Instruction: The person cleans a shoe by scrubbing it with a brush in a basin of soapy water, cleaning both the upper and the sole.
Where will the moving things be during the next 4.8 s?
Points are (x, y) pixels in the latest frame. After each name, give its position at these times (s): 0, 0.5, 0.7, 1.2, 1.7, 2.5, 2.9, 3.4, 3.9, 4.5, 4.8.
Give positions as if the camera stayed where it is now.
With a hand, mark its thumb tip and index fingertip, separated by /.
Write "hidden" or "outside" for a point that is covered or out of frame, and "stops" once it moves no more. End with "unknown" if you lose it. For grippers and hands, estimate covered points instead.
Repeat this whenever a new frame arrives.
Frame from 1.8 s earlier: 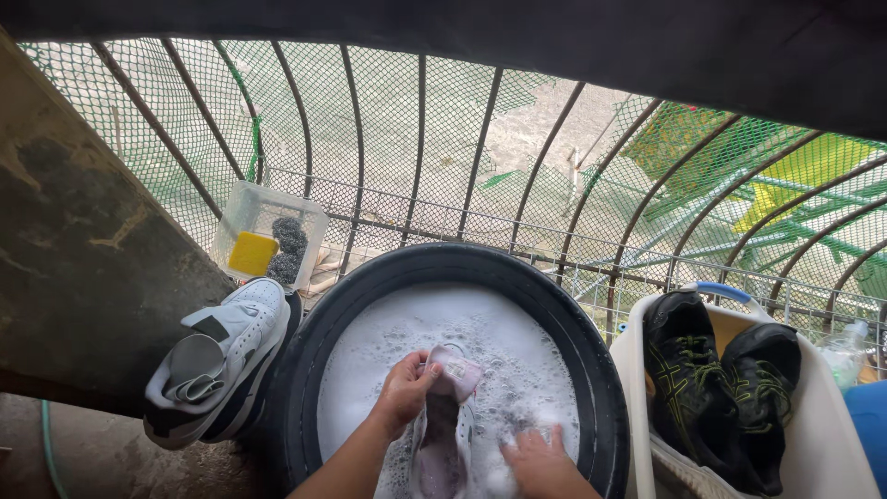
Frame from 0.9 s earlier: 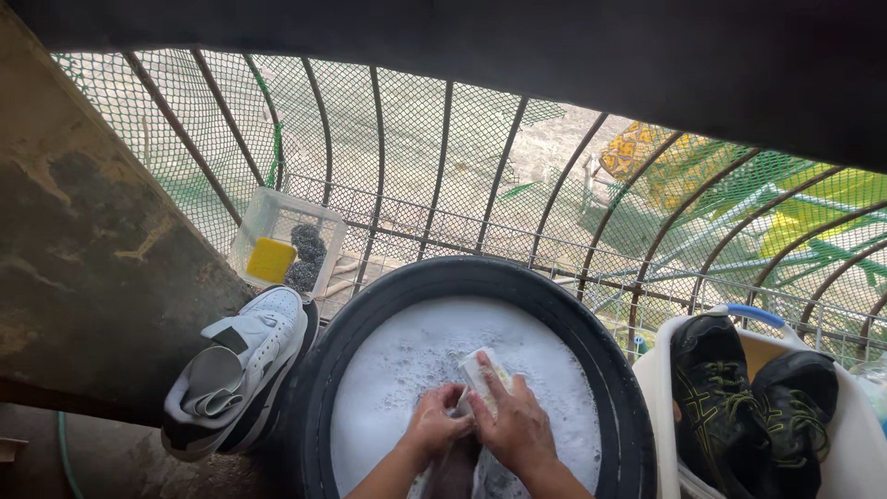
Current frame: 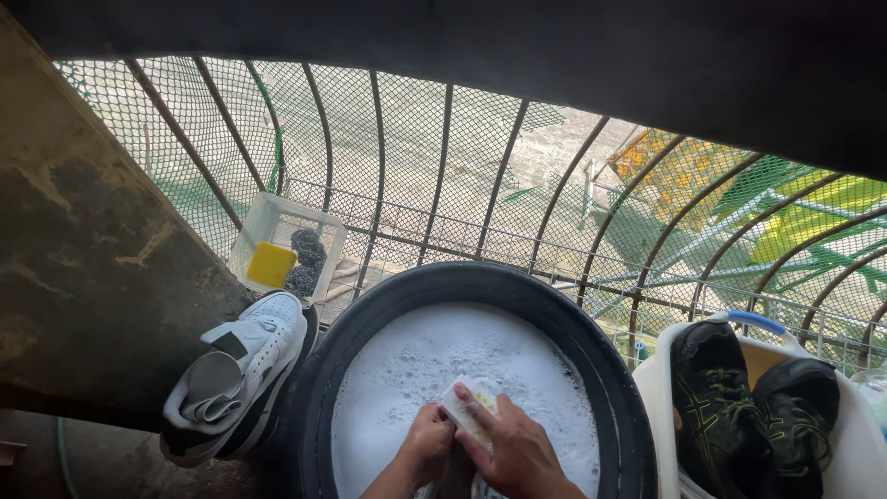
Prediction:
wet white sneaker: (457, 474) (460, 465) (463, 452) (453, 466) (464, 452) (464, 453) (467, 446) (462, 460) (463, 448) (455, 439) (457, 449)
white scrub brush: (470, 406) (474, 386) (486, 387) (465, 406) (491, 383) (488, 385) (497, 380) (463, 410) (484, 381) (513, 382) (489, 383)
left hand: (470, 414)/(478, 408) (467, 417)/(479, 409) (468, 412)/(477, 409) (462, 407)/(471, 405) (465, 406)/(474, 401) (463, 410)/(475, 405) (469, 414)/(480, 410) (467, 416)/(478, 408) (464, 406)/(475, 399) (458, 389)/(469, 383) (457, 380)/(470, 377)
right hand: (471, 423)/(471, 372) (483, 406)/(501, 355) (482, 413)/(494, 357) (453, 429)/(459, 377) (480, 403)/(486, 356) (498, 411)/(491, 359) (512, 403)/(493, 357) (500, 412)/(466, 373) (498, 410)/(479, 363) (507, 414)/(530, 371) (496, 411)/(505, 354)

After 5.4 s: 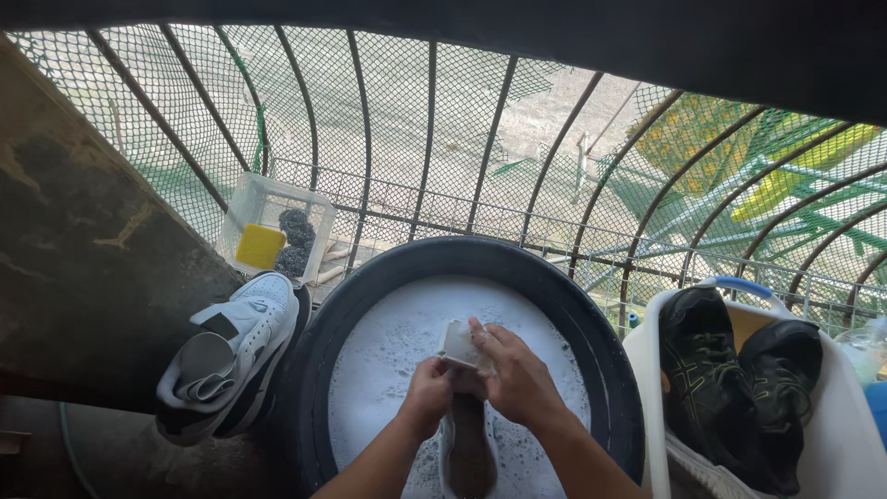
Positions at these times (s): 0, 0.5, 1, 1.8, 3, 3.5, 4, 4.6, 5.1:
wet white sneaker: (468, 432) (475, 435) (465, 426) (479, 432) (485, 431) (487, 424) (492, 437) (475, 408) (490, 422)
white scrub brush: (467, 348) (457, 353) (484, 352) (491, 344) (475, 343) (486, 351) (455, 358) (519, 361) (531, 364)
left hand: (459, 359)/(473, 359) (460, 370)/(470, 356) (450, 366)/(457, 356) (465, 353)/(472, 363) (466, 361)/(474, 356) (466, 372)/(479, 363) (462, 361)/(477, 359) (434, 353)/(437, 347) (452, 410)/(448, 395)
right hand: (489, 374)/(479, 319) (490, 373)/(458, 328) (501, 382)/(484, 326) (478, 370)/(510, 323) (478, 374)/(483, 319) (503, 373)/(477, 328) (488, 379)/(456, 336) (516, 392)/(523, 339) (528, 390)/(554, 340)

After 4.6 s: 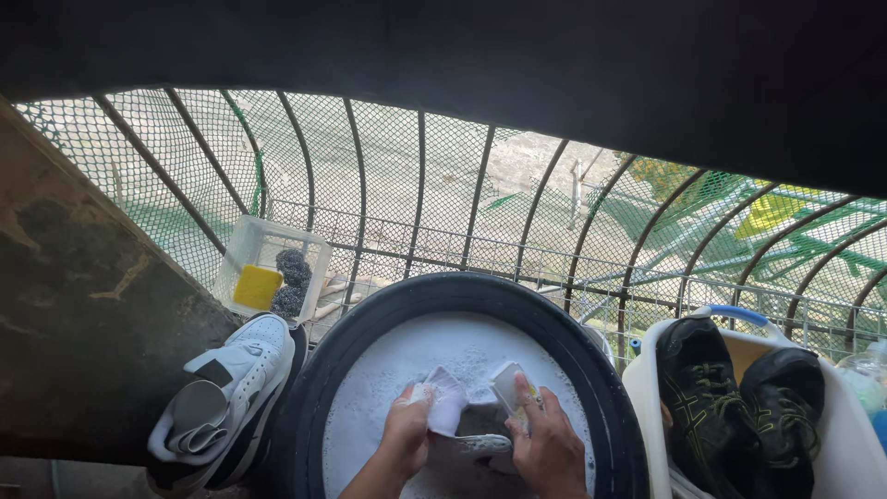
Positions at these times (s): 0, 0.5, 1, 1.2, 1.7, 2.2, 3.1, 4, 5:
wet white sneaker: (468, 441) (484, 456) (489, 469) (485, 477) (475, 458) (464, 451) (463, 453) (469, 455) (484, 450)
white scrub brush: (511, 392) (524, 395) (502, 409) (492, 437) (491, 401) (482, 383) (479, 385) (491, 393) (504, 368)
left hand: (426, 385)/(429, 378) (446, 444)/(441, 428) (471, 466)/(464, 460) (466, 460)/(471, 455) (459, 424)/(461, 427) (464, 421)/(471, 421) (458, 415)/(461, 410) (466, 440)/(468, 425) (460, 442)/(451, 409)
right hand: (509, 424)/(514, 369) (521, 422)/(546, 370) (514, 445)/(506, 380) (520, 465)/(487, 415) (527, 421)/(485, 382) (466, 419)/(500, 363) (470, 404)/(503, 341) (476, 426)/(513, 371) (495, 405)/(503, 345)

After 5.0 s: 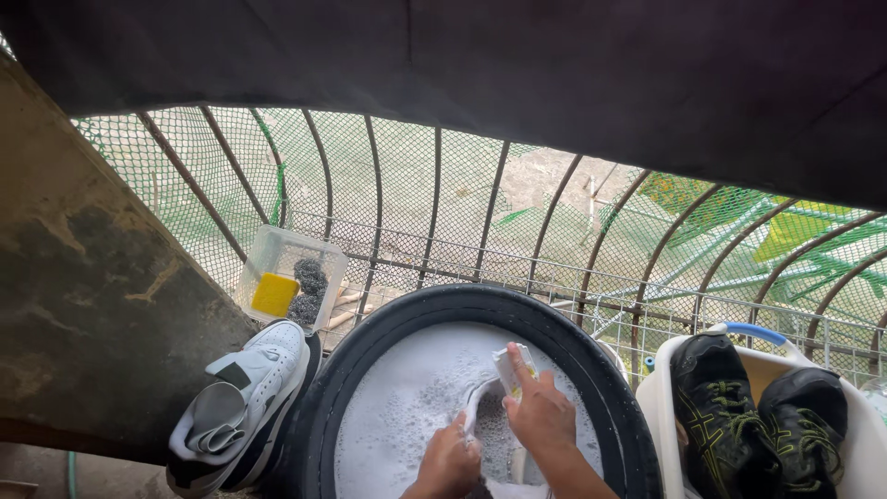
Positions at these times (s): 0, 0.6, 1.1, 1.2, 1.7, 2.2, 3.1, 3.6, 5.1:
wet white sneaker: (493, 450) (481, 454) (472, 445) (471, 441) (459, 448) (473, 453) (471, 456) (471, 457) (488, 441)
white scrub brush: (513, 369) (485, 388) (505, 397) (498, 411) (484, 416) (497, 392) (476, 411) (477, 422) (535, 390)
left hand: (470, 442)/(460, 410) (464, 449)/(457, 416) (455, 455)/(423, 421) (461, 442)/(422, 417) (450, 408)/(444, 392) (455, 426)/(456, 418) (449, 429)/(445, 418) (453, 431)/(442, 401) (451, 420)/(430, 396)
right hand: (504, 405)/(512, 346) (495, 425)/(491, 364) (499, 430)/(530, 370) (496, 446)/(521, 383) (503, 449)/(504, 383) (515, 426)/(513, 368) (506, 421)/(491, 380) (500, 427)/(474, 402) (561, 412)/(533, 361)

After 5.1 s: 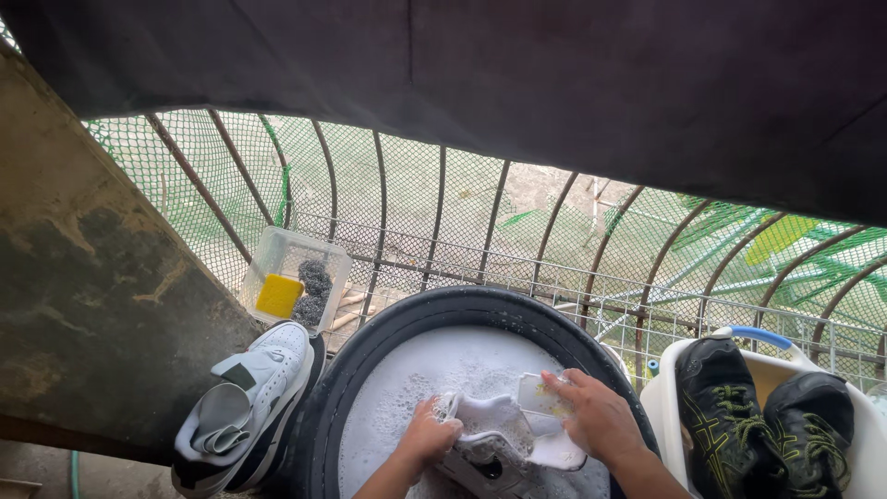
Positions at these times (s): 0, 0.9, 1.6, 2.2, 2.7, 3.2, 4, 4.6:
wet white sneaker: (493, 446) (474, 461) (480, 459) (472, 458) (470, 459) (471, 460) (477, 455) (470, 457)
white scrub brush: (542, 396) (484, 423) (493, 412) (503, 408) (496, 403) (503, 386) (516, 420) (504, 417)
left hand: (456, 425)/(436, 400) (453, 434)/(456, 426) (448, 447)/(457, 428) (442, 436)/(444, 416) (440, 433)/(440, 432) (439, 442)/(447, 427) (466, 452)/(456, 406) (460, 454)/(458, 423)
right hand: (567, 419)/(540, 366) (508, 440)/(495, 391) (520, 418)/(492, 387) (522, 433)/(514, 375) (510, 431)/(512, 376) (499, 419)/(524, 379) (486, 425)/(509, 396) (488, 414)/(523, 401)

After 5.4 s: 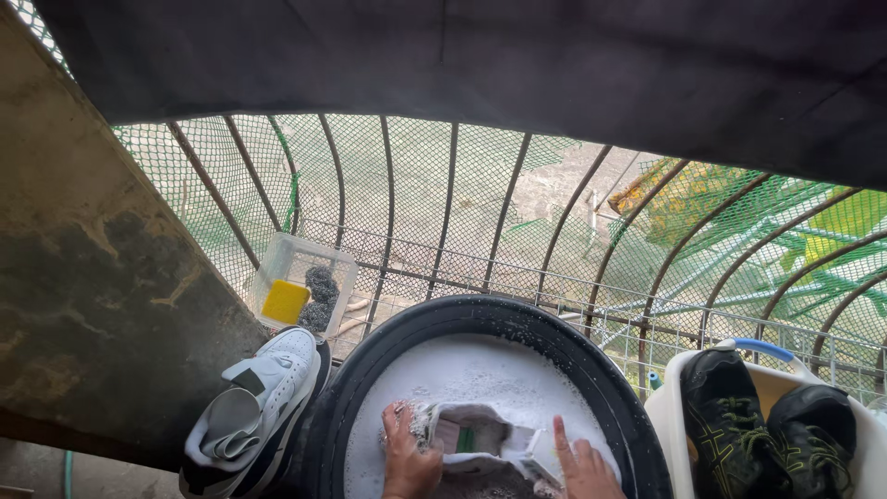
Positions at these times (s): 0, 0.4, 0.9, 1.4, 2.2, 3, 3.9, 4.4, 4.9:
wet white sneaker: (468, 446) (463, 445) (485, 465) (484, 478) (475, 475) (486, 478) (507, 434) (510, 444) (493, 445)
white scrub brush: (545, 455) (524, 442) (530, 403) (488, 451) (479, 458) (471, 456) (551, 382) stops
left hand: (435, 438)/(416, 404) (431, 438)/(411, 399) (452, 453)/(452, 454) (456, 448)/(467, 458) (457, 446)/(459, 454) (454, 435)/(454, 444) (467, 446)/(467, 447) (479, 453)/(479, 433) (454, 427)/(455, 406)
right hand: (542, 477)/(560, 418) (545, 463)/(521, 418) (530, 427)/(544, 383) (509, 459)/(493, 441) (485, 481)/(475, 469) (476, 472)/(473, 470) (471, 447)/(492, 436) (499, 480)/(502, 456) (540, 441)/(540, 419)

